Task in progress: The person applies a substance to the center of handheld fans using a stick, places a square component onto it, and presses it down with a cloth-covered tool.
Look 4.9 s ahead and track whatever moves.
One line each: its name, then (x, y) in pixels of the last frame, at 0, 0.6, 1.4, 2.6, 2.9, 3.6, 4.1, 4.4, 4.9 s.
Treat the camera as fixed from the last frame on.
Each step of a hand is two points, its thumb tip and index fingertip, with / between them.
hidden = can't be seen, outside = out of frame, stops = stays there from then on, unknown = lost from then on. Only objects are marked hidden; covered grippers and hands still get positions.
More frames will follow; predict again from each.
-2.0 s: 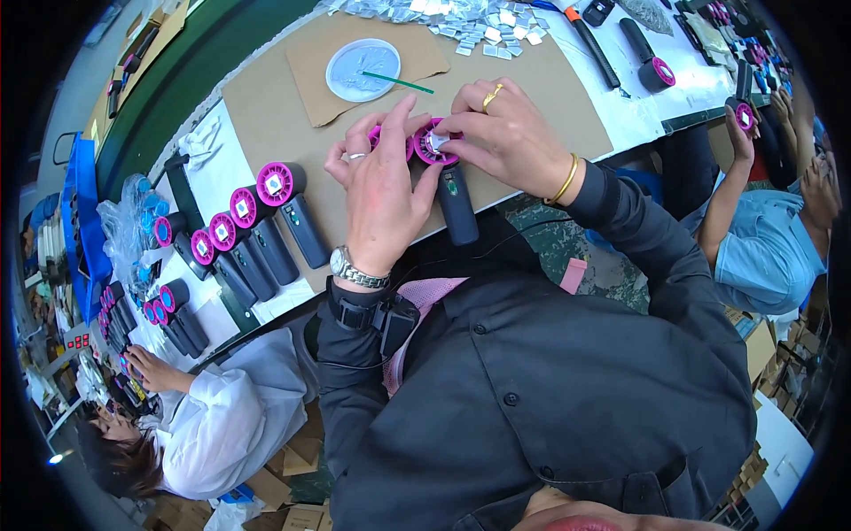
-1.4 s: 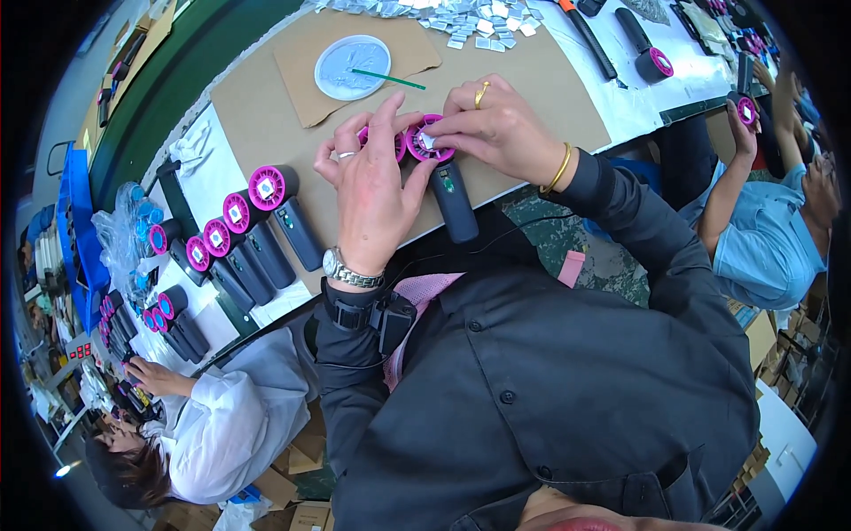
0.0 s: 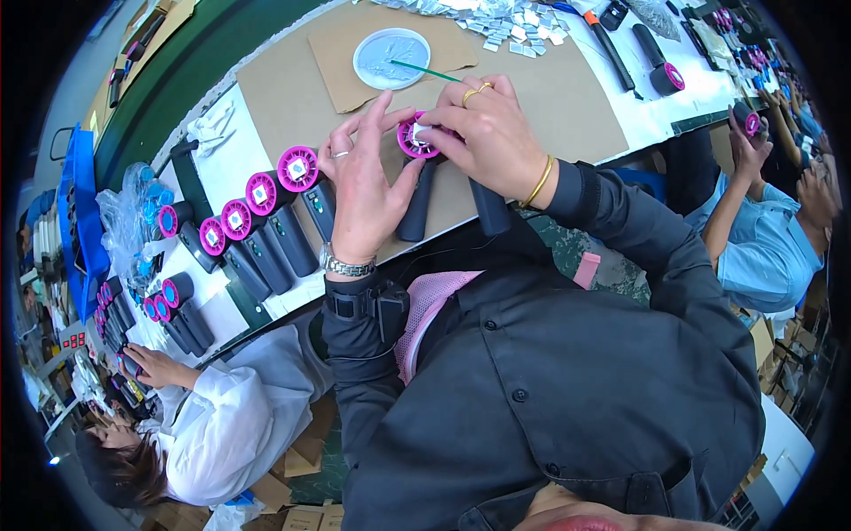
green applicator stick: (427, 72) (427, 72) (427, 72) (419, 65) (428, 47) (439, 52) (428, 55) (445, 37) (441, 26)
black handheld fan with pink head: (487, 202) (487, 202) (484, 164) stops
left hand: (419, 161)/(393, 92) (424, 162)/(390, 96) (416, 138)/(385, 110) (475, 166)/(447, 111) (482, 167)/(457, 111) (387, 104)/(373, 106) (385, 93)/(371, 98) (395, 87)/(385, 87) (391, 108)/(376, 111)
right hand: (431, 135)/(428, 122) (434, 154)/(418, 138) (470, 128)/(481, 101) (439, 80)/(443, 64) (454, 48)/(455, 45) (458, 49)/(463, 49) (450, 50)/(453, 53) (476, 33)/(472, 38) (479, 20)/(473, 24)

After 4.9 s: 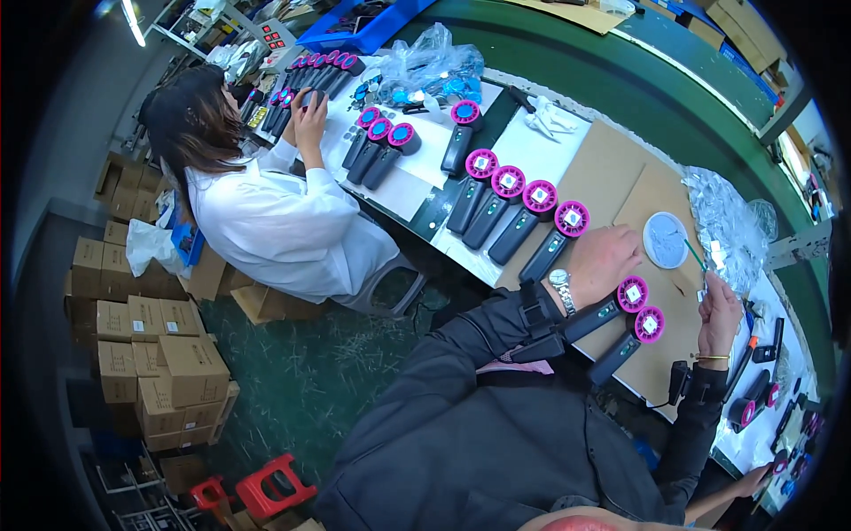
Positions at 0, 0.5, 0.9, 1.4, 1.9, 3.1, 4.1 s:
green applicator stick: (695, 255) (698, 266) (687, 260) (681, 266) (677, 259) (707, 304) (655, 352)
left hand: (636, 262)/(630, 253) (623, 266)/(619, 260) (611, 256)/(607, 250) (613, 257)/(604, 255) (609, 256)/(605, 253) (611, 277)/(604, 267) (623, 329)/(656, 301)
right hand: (711, 275)/(706, 273) (711, 285)/(706, 284) (699, 281)/(693, 278) (691, 277)/(689, 281) (689, 271)/(685, 275) (718, 336)/(711, 328) (651, 387)/(661, 375)

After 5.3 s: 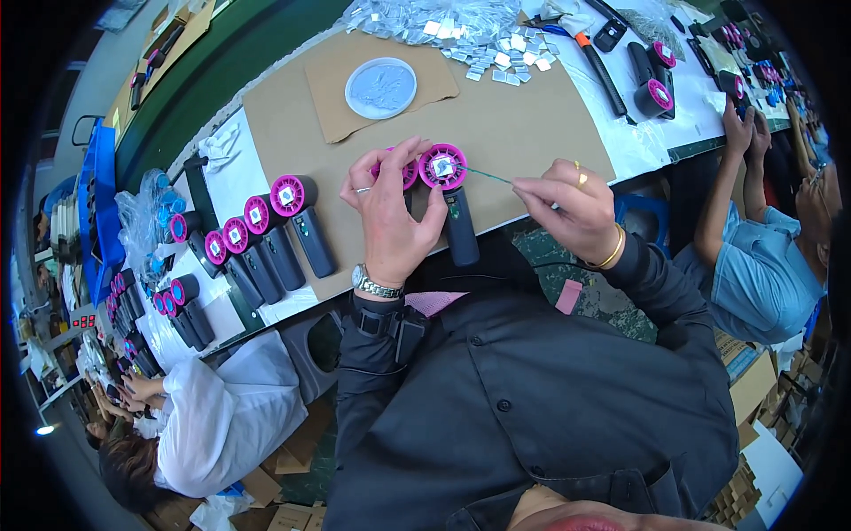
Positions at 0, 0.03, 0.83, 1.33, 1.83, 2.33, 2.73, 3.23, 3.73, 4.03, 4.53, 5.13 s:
green applicator stick: (487, 175) (488, 175) (460, 97) (425, 70) (413, 80) (412, 67) (428, 67) (417, 44) (434, 120) (433, 162) (419, 181) (422, 184)
left hand: (435, 193)/(418, 139) (435, 193)/(417, 139) (399, 197)/(372, 148) unknown
right hand: (526, 198)/(519, 188) (526, 195)/(519, 184) (503, 101)/(498, 97) (446, 68)/(455, 67) (437, 74)/(440, 75) (436, 63)/(435, 70) (459, 65)/(458, 70) (472, 40)/(460, 47) (490, 116)/(480, 115) (478, 165)/(472, 152) (477, 198)/(453, 191) (481, 204)/(458, 195)

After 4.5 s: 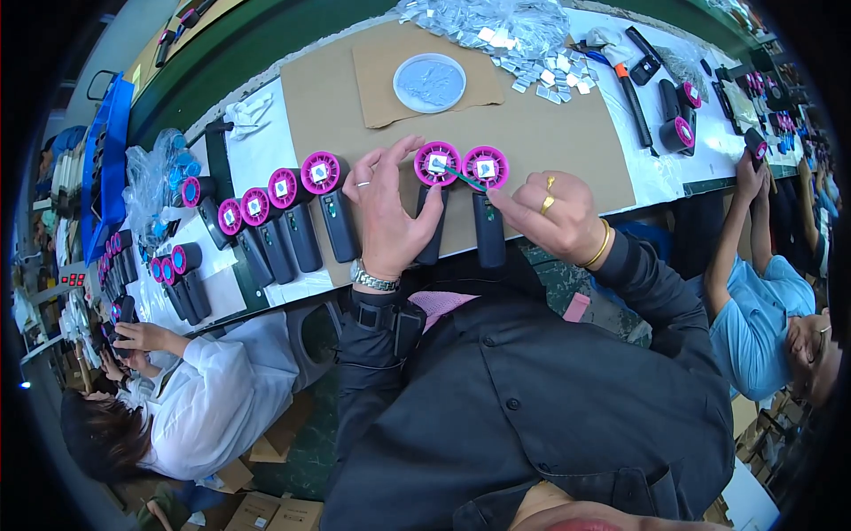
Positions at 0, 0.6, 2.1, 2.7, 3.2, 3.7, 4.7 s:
green applicator stick: (465, 178) (469, 182) (458, 86) (470, 91) stops
crumpled white cloth: (249, 115) (249, 115) (249, 115) (251, 114) (191, 71) (415, 210) (348, 318)
left hand: (434, 189)/(415, 139) (433, 189)/(414, 138) (391, 202)/(385, 218) (248, 109)/(243, 107) (179, 91)/(192, 80) (406, 240)/(405, 186) (300, 321)/(284, 260)
right hand: (513, 204)/(496, 194) (516, 210)/(501, 198) (490, 97)/(478, 79) (560, 154)/(553, 142) (557, 145)/(550, 127) (408, 224)/(399, 202) (367, 347)/(349, 356)

